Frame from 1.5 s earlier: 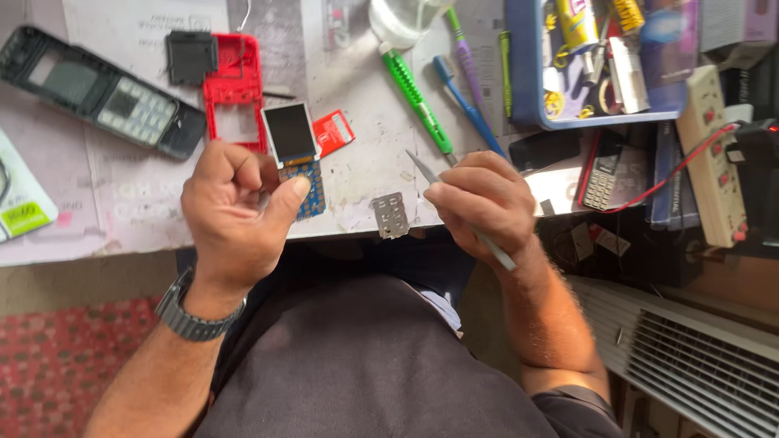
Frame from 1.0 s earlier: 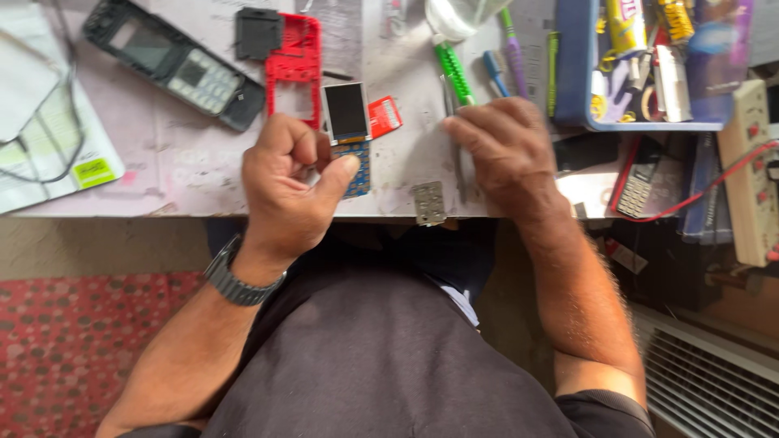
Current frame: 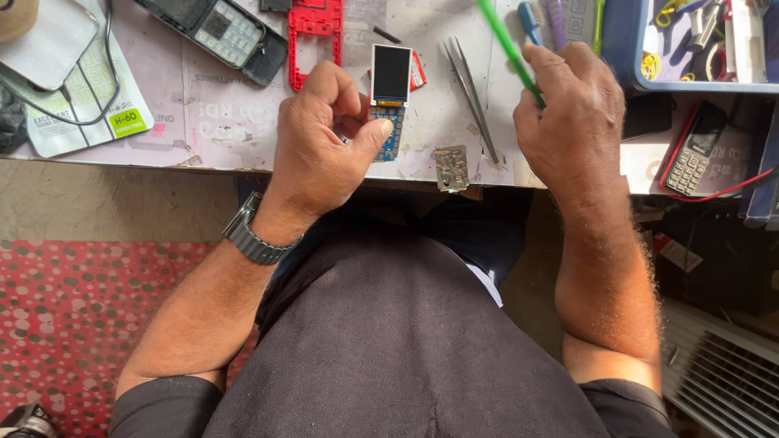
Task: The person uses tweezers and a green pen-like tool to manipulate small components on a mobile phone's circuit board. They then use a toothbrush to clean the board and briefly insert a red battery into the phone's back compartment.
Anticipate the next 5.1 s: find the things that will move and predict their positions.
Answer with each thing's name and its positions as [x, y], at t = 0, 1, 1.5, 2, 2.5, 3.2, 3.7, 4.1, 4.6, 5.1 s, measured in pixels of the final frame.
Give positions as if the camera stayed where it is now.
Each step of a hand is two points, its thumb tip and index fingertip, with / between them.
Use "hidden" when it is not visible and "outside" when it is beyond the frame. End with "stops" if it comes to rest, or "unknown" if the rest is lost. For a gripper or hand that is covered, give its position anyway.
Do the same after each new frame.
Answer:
blue phone circuit board with screen: [388, 103] [404, 102] [393, 100] [388, 107] [341, 95] [303, 96] [296, 116] [295, 117] [303, 100] [301, 98]
green pen-like cutter tool: [511, 51] [628, 105] [495, 88] [453, 52] [376, 55] [443, 153] [402, 156] [375, 134] [368, 96] [338, 103]
left hand: [386, 121]/[351, 113] [399, 116]/[379, 82] [389, 112]/[368, 75] [375, 108]/[376, 101] [334, 79]/[369, 83] [299, 110]/[343, 69] [292, 142]/[336, 89] [287, 145]/[336, 92] [293, 126]/[344, 76] [290, 120]/[341, 79]
right hand: [537, 96]/[535, 57] [542, 141]/[538, 133] [447, 129]/[448, 125] [397, 133]/[419, 119] [381, 125]/[378, 122] [412, 177]/[414, 160] [380, 158]/[373, 142] [373, 155]/[381, 138] [380, 140]/[383, 125] [361, 141]/[374, 126]

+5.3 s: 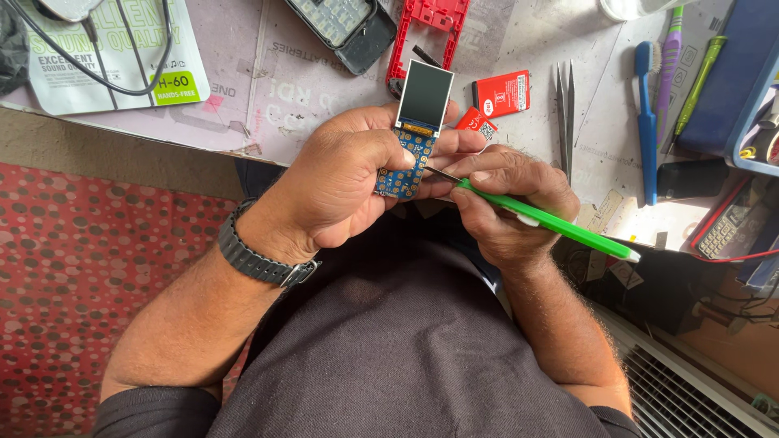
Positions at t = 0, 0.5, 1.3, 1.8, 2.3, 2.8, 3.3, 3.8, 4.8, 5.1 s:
green pen-like cutter tool: [539, 217] [538, 217] [542, 217] [543, 216] [545, 220] [548, 221] [553, 218] stops
left hand: [404, 154]/[455, 114] [406, 154]/[458, 111] [413, 154]/[463, 115] [415, 154]/[465, 113] [415, 158]/[463, 120] [415, 157]/[464, 114] [421, 154]/[469, 112] stops
right hand: [456, 184]/[481, 179] [457, 177]/[481, 174] [463, 184]/[486, 175] [458, 185]/[485, 178] [463, 176]/[489, 176] stops

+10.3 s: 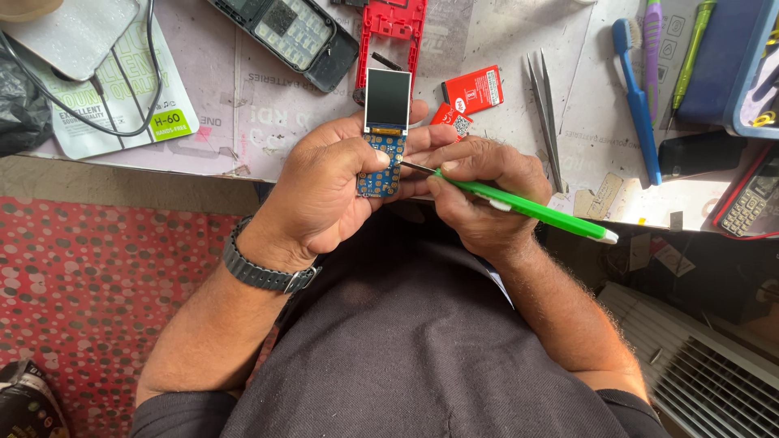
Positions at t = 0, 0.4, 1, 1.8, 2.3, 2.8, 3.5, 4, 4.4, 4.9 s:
blue phone circuit board with screen: [383, 133] [384, 132] [384, 133] [389, 144] [385, 143] [388, 149] stops
green pen-like cutter tool: [517, 203] [517, 202] [517, 202] [522, 210] [531, 215] [532, 225] stops
left hand: [378, 156]/[424, 110] [376, 157]/[425, 109] [379, 153]/[424, 112] [381, 165]/[429, 122] [379, 173]/[429, 124] stops
right hand: [432, 171]/[455, 167] [432, 171]/[454, 167] [430, 170]/[452, 165] [440, 186]/[458, 181] [446, 189]/[463, 182] [441, 189]/[463, 187] [443, 187]/[464, 186] [444, 187]/[466, 185] [443, 186]/[464, 187] [447, 184]/[467, 181]

